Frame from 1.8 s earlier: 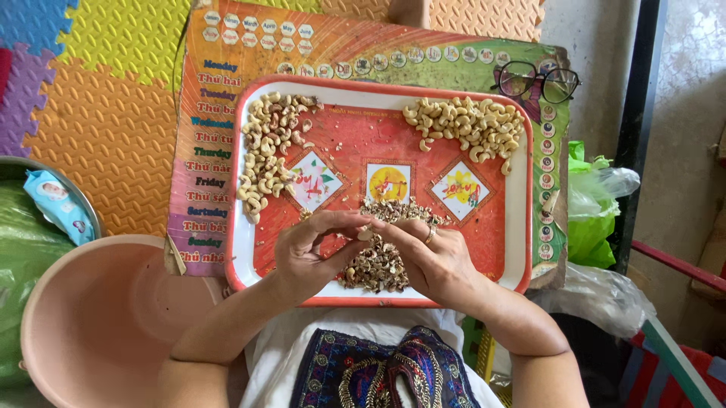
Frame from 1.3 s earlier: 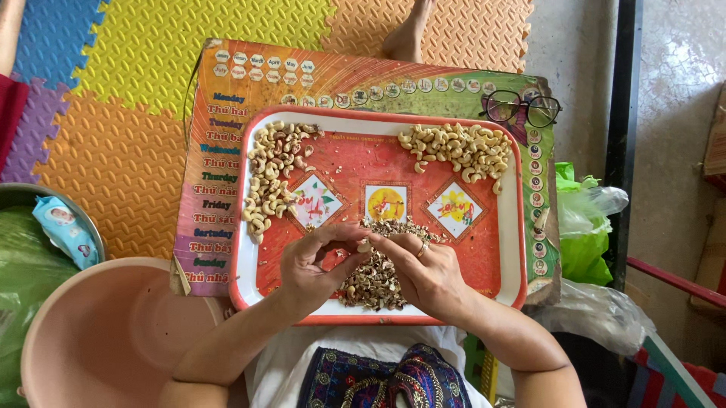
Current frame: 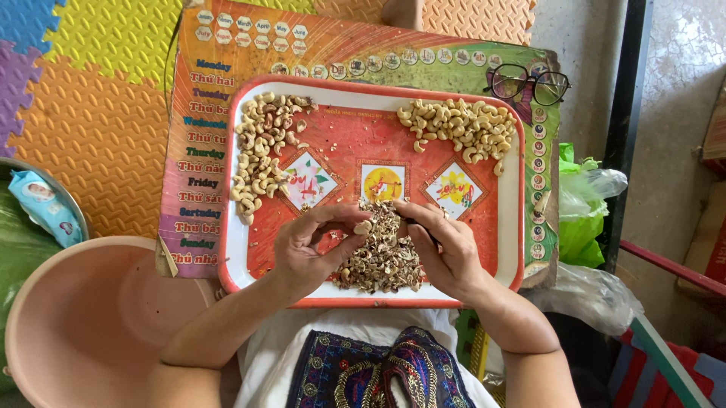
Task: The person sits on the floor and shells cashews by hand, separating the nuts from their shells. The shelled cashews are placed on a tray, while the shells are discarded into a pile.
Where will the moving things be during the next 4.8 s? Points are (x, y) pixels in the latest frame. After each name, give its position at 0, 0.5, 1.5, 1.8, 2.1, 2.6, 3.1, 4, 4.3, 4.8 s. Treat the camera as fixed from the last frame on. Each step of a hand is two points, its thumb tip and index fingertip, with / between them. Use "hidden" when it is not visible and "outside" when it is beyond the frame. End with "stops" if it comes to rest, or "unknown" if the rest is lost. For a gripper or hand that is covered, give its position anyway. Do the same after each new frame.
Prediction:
small dark-handled peeling knife: (411, 222) (396, 228) (381, 236) (382, 242) hidden hidden hidden (396, 227) (402, 225) (385, 219)
cashew nut: (362, 228) (378, 226) (366, 221) (365, 226) (362, 224) (359, 222) (361, 216) (372, 224) (378, 216) (361, 208)
left hand: (370, 240)/(361, 209) (370, 241)/(377, 217) (364, 234)/(364, 224) (363, 238)/(356, 226) (355, 233)/(350, 221) (352, 228)/(353, 214) (356, 228)/(357, 218) (373, 237)/(371, 224) (377, 233)/(371, 219) (354, 215)/(355, 201)
right hand: (414, 225)/(396, 205) (382, 234)/(384, 226) (394, 243)/(371, 222) (397, 246)/(373, 227) (398, 245)/(375, 228) (393, 238)/(373, 221) (395, 232)/(367, 214) (377, 228)/(384, 219) (384, 227)/(384, 216) (393, 225)/(374, 203)

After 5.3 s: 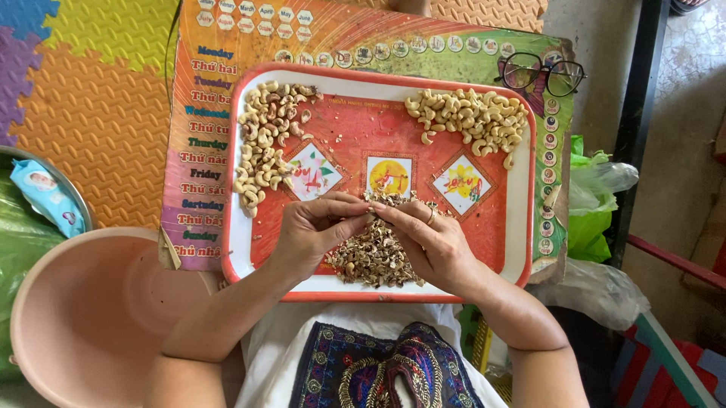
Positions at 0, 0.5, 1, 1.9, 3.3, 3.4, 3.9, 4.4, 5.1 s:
small dark-handled peeling knife: hidden hidden hidden (399, 218) (447, 116) (439, 132) (431, 149) stops
left hand: (365, 219)/(366, 207) (363, 219)/(365, 207) (356, 213)/(361, 195) (380, 232)/(374, 220) (387, 254)/(404, 239) (333, 190)/(345, 186) (276, 166)/(293, 156) (266, 168)/(281, 158) (267, 171)/(277, 158)
right hand: (390, 224)/(372, 207) (392, 222)/(372, 205) (407, 221)/(386, 196) (388, 227)/(396, 215) (430, 110)/(433, 111) (421, 132)/(422, 130) (423, 156)/(420, 144) stops

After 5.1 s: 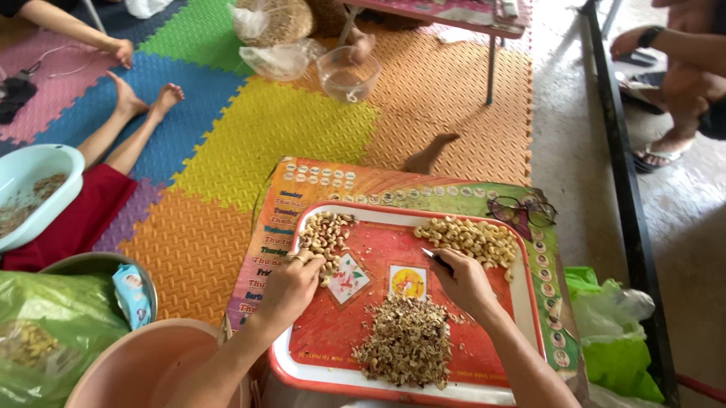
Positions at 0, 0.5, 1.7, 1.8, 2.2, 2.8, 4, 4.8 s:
small dark-handled peeling knife: (437, 260) (428, 287) (405, 301) (405, 299) (411, 299) (420, 298) (441, 301) (395, 344)
cashew nut: hidden (403, 276) (396, 295) (396, 295) (395, 293) (396, 290) (404, 291) hidden
left hand: (316, 274)/(326, 265) (405, 286)/(407, 262) (395, 307)/(399, 286) (393, 307)/(397, 286) (397, 308)/(396, 285) (393, 304)/(394, 283) (399, 304)/(400, 292) (327, 270)/(335, 256)
right hand: (432, 268)/(430, 256) (434, 298)/(422, 270) (423, 308)/(404, 288) (423, 307)/(402, 286) (421, 303)/(398, 285) (431, 303)/(413, 282) (411, 307)/(410, 282) (467, 235)/(463, 232)

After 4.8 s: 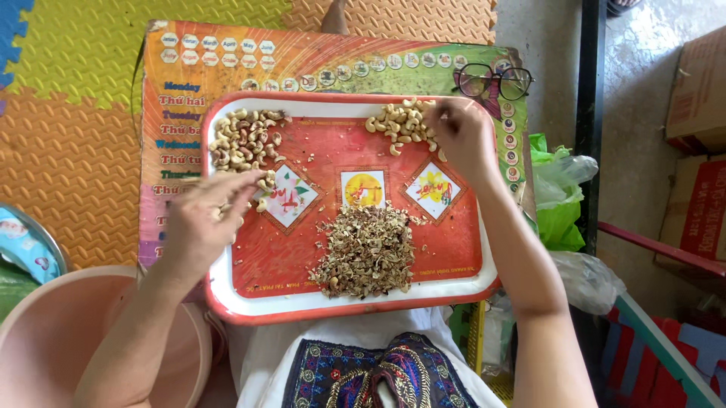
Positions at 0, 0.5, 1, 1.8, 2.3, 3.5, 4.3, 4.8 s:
small dark-handled peeling knife: (356, 277) (327, 306) hidden hidden hidden hidden hidden hidden
cashew nut: hidden hidden hidden (339, 222) (339, 225) (337, 222) (337, 208) (339, 204)
left hand: (255, 196)/(262, 175) (346, 271)/(342, 234) (255, 198)/(263, 189) (347, 234)/(339, 214) (342, 237)/(333, 217) (345, 234)/(321, 215) (343, 220)/(332, 197) (339, 218)/(324, 194)
right hand: (432, 121)/(429, 117) (326, 309)/(321, 304) (344, 276)/(333, 275) (373, 240)/(350, 221) (379, 239)/(349, 220) (380, 235)/(350, 218) (367, 225)/(341, 204) (374, 225)/(346, 203)

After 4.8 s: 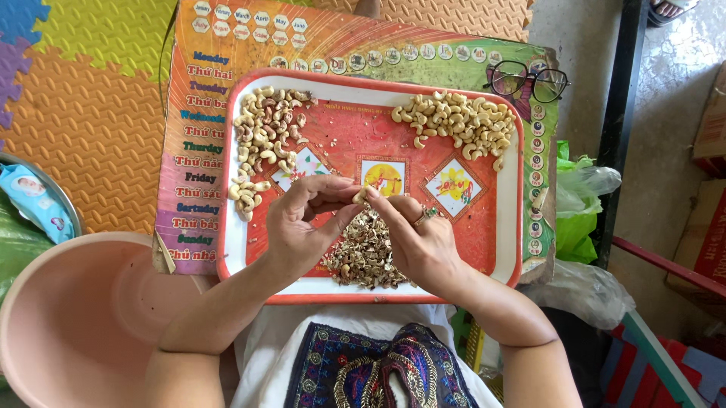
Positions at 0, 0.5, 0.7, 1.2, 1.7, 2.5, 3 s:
cashew nut: (362, 195) (362, 192) (362, 194) (365, 201) (365, 202) (358, 216) (363, 217)
left hand: (361, 209)/(349, 184) (359, 206)/(352, 185) (362, 206)/(351, 190) (364, 213)/(355, 200) (360, 217)/(350, 205) (354, 222)/(352, 207) (358, 226)/(360, 209)
right hand: (395, 220)/(370, 194) (397, 216)/(369, 182) (390, 217)/(365, 181) (391, 218)/(370, 188) (396, 213)/(373, 188) (395, 243)/(377, 215) (398, 241)/(377, 212)

